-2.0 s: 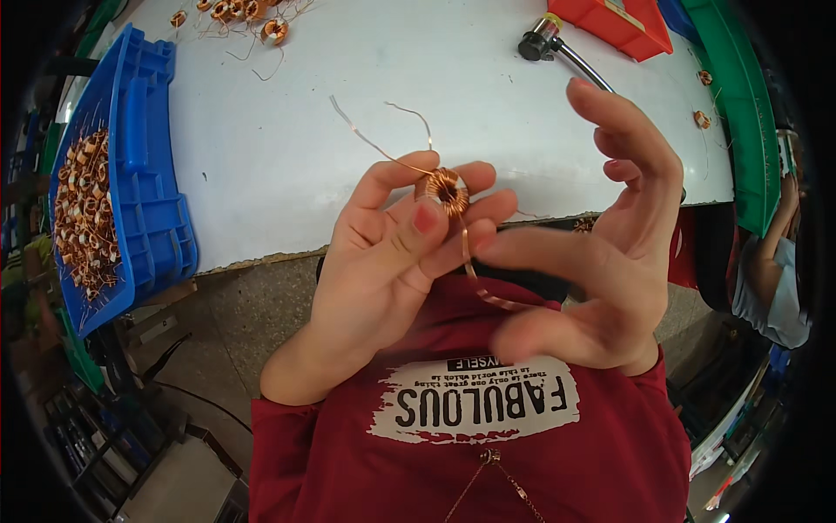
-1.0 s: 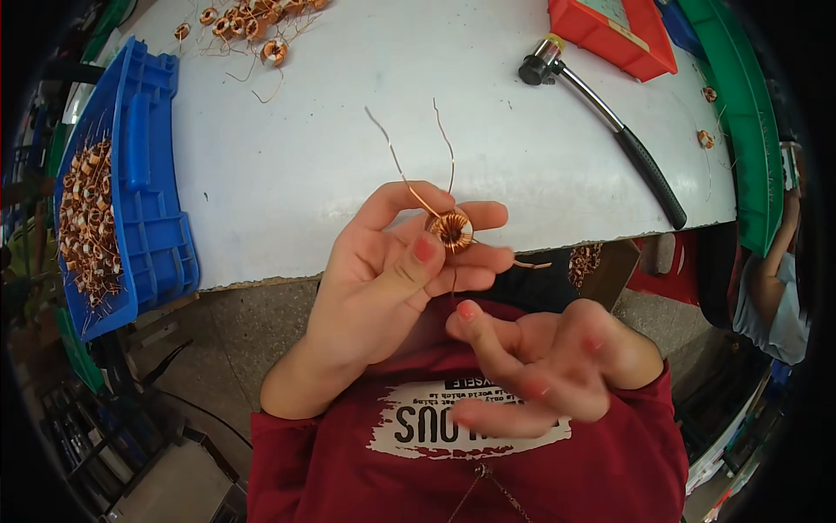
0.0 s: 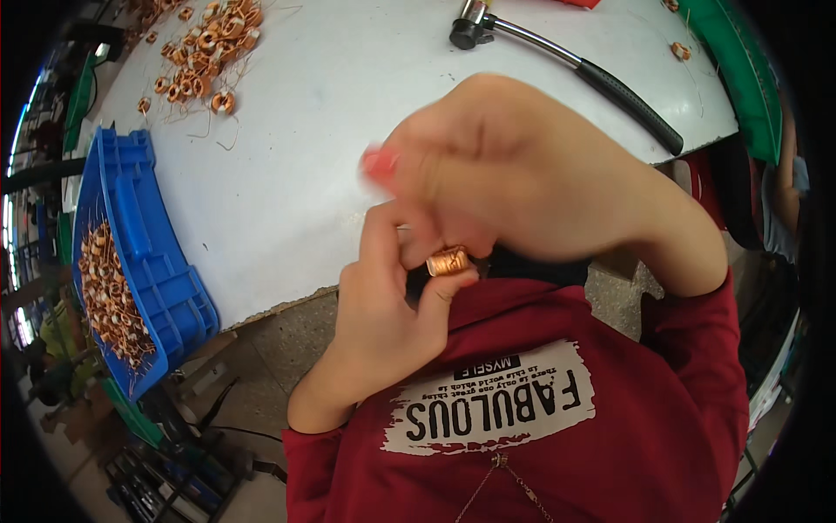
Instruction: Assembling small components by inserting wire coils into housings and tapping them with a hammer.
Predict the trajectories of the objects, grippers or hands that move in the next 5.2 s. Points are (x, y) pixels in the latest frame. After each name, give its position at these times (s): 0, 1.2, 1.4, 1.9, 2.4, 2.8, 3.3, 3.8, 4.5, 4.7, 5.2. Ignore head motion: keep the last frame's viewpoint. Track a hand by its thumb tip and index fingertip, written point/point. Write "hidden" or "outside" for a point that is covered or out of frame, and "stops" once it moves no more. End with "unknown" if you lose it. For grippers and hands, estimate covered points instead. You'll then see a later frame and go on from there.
copper wire toroid coil: (448, 261) (399, 247) (380, 231) (368, 206) (442, 244) (454, 257) (339, 244) (346, 229) (351, 243) (352, 240) (363, 246)
left hand: (459, 279)/(439, 222) (384, 266)/(417, 179) (370, 238)/(389, 168) (388, 218)/(380, 149) (457, 248)/(450, 197) (457, 270)/(468, 258) (338, 250)/(372, 240) (341, 228)/(381, 217) (352, 244)/(389, 234) (351, 243)/(388, 233) (359, 246)/(398, 234)
right hand: (393, 161)/(432, 219) (465, 236)/(464, 232) (438, 267)/(431, 267) (470, 213)/(463, 201) (433, 212)/(437, 236) outside/(566, 34) outside outside outside outside outside

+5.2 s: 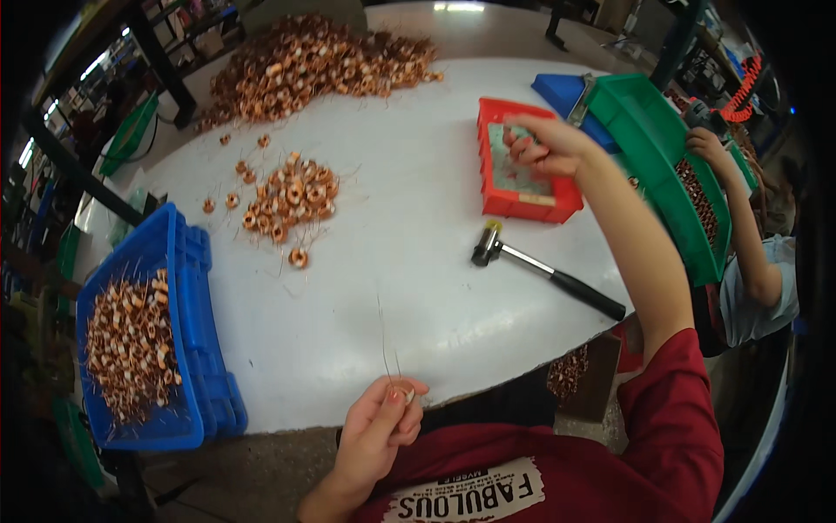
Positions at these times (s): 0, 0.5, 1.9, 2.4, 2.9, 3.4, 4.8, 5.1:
copper wire toroid coil: (401, 392) (402, 396) (432, 380) (440, 378) (423, 368) (412, 363) (437, 366) (439, 367)
bunch of green spacer pieces: (519, 141) (409, 226) (397, 248) stops
small green spacer piece: hidden hidden (465, 335) (460, 372) (403, 306) (432, 260) (446, 369) (440, 372)
left hand: (399, 392)/(424, 387) (400, 395)/(430, 390) (427, 388)/(451, 370) (434, 388)/(459, 371) (415, 378)/(440, 359) (407, 375)/(432, 354) (434, 380)/(455, 380) (438, 384)/(455, 379)
right hand: (507, 123)/(508, 136) (406, 221)/(409, 226) (464, 336)/(474, 324) (464, 374)/(462, 372) (415, 290)/(410, 281) (430, 265)/(423, 244) (457, 371)/(441, 367) (456, 376)/(438, 373)

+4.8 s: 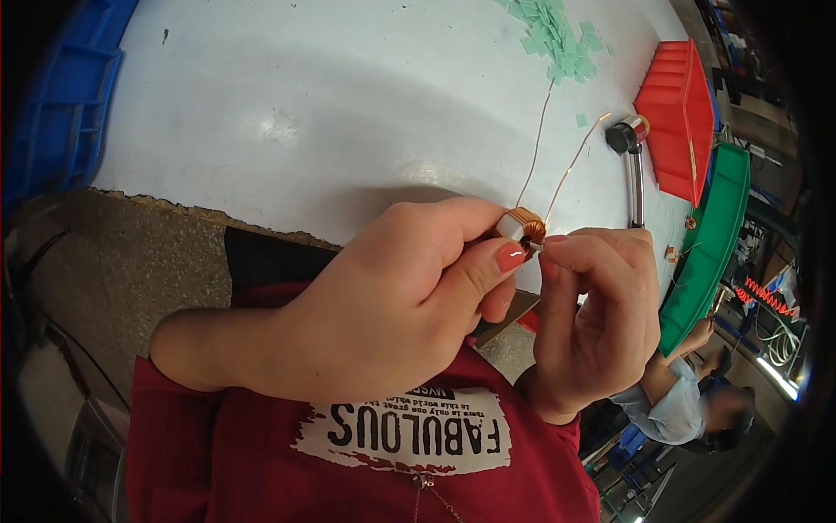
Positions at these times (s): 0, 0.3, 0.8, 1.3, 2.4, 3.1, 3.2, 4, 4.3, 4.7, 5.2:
copper wire toroid coil: (521, 230) (512, 230) (520, 237) (526, 242) (427, 287) (453, 251) (453, 247) (446, 253) (445, 245) stops
small mallet with black handle: (636, 203) (636, 203) (636, 203) (636, 203) (658, 215) (675, 363) (613, 301) (615, 297) (607, 292) (615, 295) (623, 298)
small green spacer piece: (536, 247) (518, 243) hidden hidden (438, 289) (468, 260) (468, 260) (460, 260) (459, 252) stops
left hand: (512, 254)/(527, 269) (502, 258)/(515, 263) (503, 270)/(520, 260) (507, 284)/(522, 277) (422, 314)/(430, 346) (452, 267)/(464, 304) (455, 265)/(465, 302) (451, 265)/(457, 292) stops
right hand: (535, 258)/(550, 246) (526, 262)/(533, 249) (531, 266)/(535, 254) (528, 267)/(539, 257) (637, 263)/(651, 246) (636, 384)/(614, 356) (620, 370)/(610, 347) (603, 353)/(599, 336) (614, 355)/(599, 335) unknown

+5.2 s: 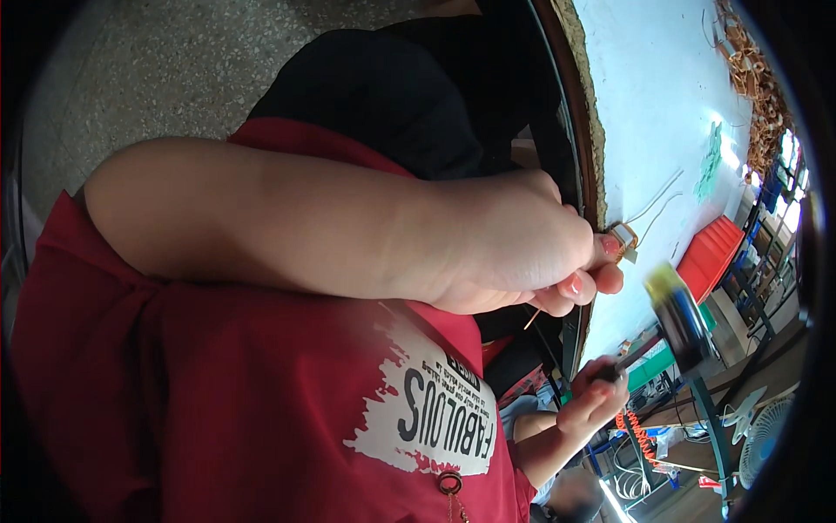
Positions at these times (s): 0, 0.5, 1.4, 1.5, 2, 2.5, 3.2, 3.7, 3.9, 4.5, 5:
copper wire toroid coil: (622, 239) (627, 240) (623, 245) (619, 245) (602, 274) hidden hidden hidden hidden hidden hidden
copper wire toroid coil: hidden hidden hidden hidden hidden (718, 48) (718, 48) (718, 48) (710, 35) hidden (747, 278)
small mallet with black handle: (636, 353) (658, 382) (625, 358) (615, 351) (668, 375) (634, 317) (642, 332) stops
left hand: (606, 257)/(610, 282) (608, 254)/(610, 278) (603, 257)/(612, 284) (603, 257)/(609, 286) (591, 299)/(585, 310) (631, 338)/(660, 344) unknown
right hand: (618, 394)/(588, 374) (609, 383)/(580, 369) (591, 382)/(586, 373) (594, 379)/(591, 371) (639, 397)/(622, 380) (611, 346)/(614, 350) (612, 323)/(617, 324) (606, 312)/(613, 314) (608, 313)/(613, 316) (605, 317)/(612, 318) (634, 291)/(677, 272)

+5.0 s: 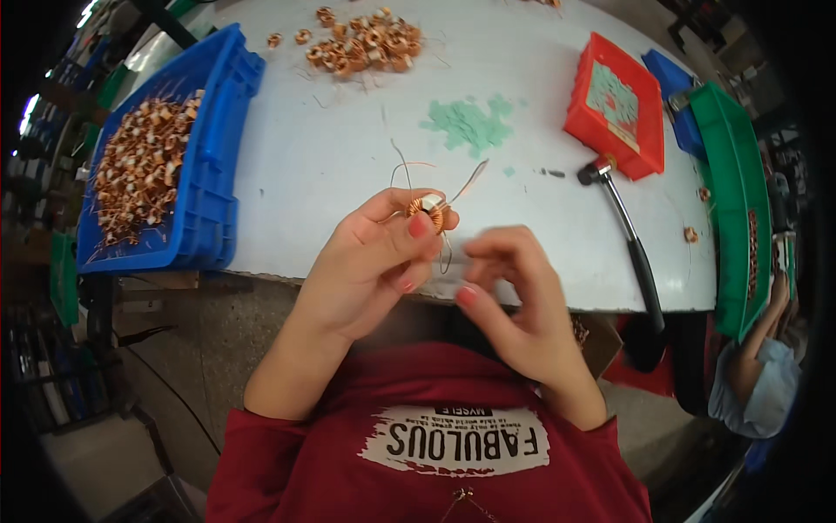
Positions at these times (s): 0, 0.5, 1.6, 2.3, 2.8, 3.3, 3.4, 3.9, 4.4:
copper wire toroid coil: (427, 213) (444, 244) (477, 339) (478, 348) (457, 316) (450, 302) (452, 295) (453, 294) (469, 346)
left hand: (428, 236)/(438, 206) (440, 254)/(443, 205) (472, 372)/(501, 323) (465, 372)/(495, 339) (459, 352)/(477, 290) (452, 334)/(459, 279) (449, 317)/(449, 261) (459, 304)/(466, 255) (471, 366)/(454, 316)
right hand: (472, 291)/(470, 249) (449, 319)/(436, 313) (525, 262)/(517, 289) (455, 229)/(470, 282) (545, 308)/(526, 317) (502, 366)/(500, 355) (456, 395)/(452, 386) (470, 344)/(467, 331) (511, 301)/(514, 318)

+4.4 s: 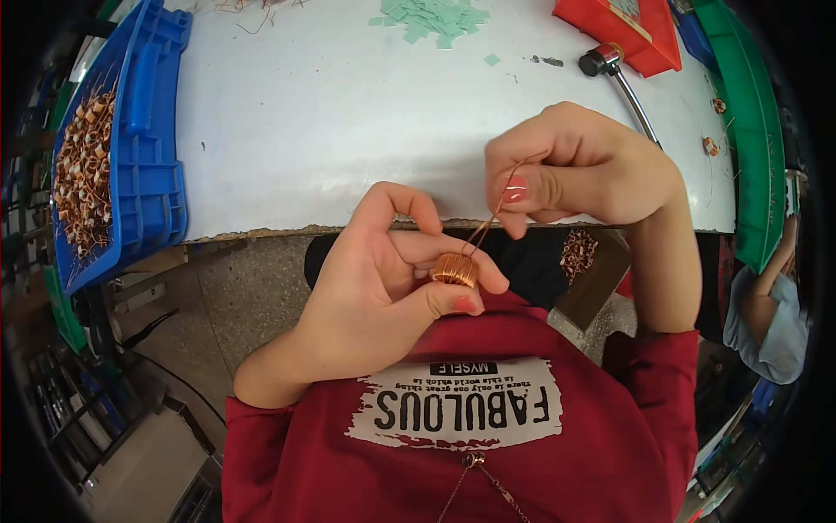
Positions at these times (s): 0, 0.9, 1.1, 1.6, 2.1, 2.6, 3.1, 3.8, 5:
copper wire toroid coil: (455, 273) (305, 33) (347, 30) (306, 81) (358, 72) (496, 129) (501, 146) (416, 177) (415, 140)
left hand: (464, 297)/(434, 232) (329, 32)/outside (341, 15)/outside (301, 71)/(356, 46) (338, 68)/(317, 32) (505, 145)/(498, 54) (508, 167)/(510, 158) (416, 189)/(440, 182) (408, 155)/(448, 152)
right hand: (509, 206)/(516, 229) (425, 111)/(382, 59) (377, 138)/(347, 89) (441, 130)/(429, 122) (430, 178)/(406, 150) (541, 75)/(513, 99) (581, 53)/(553, 95) (481, 22)/(480, 8) (517, 132)/(498, 112)

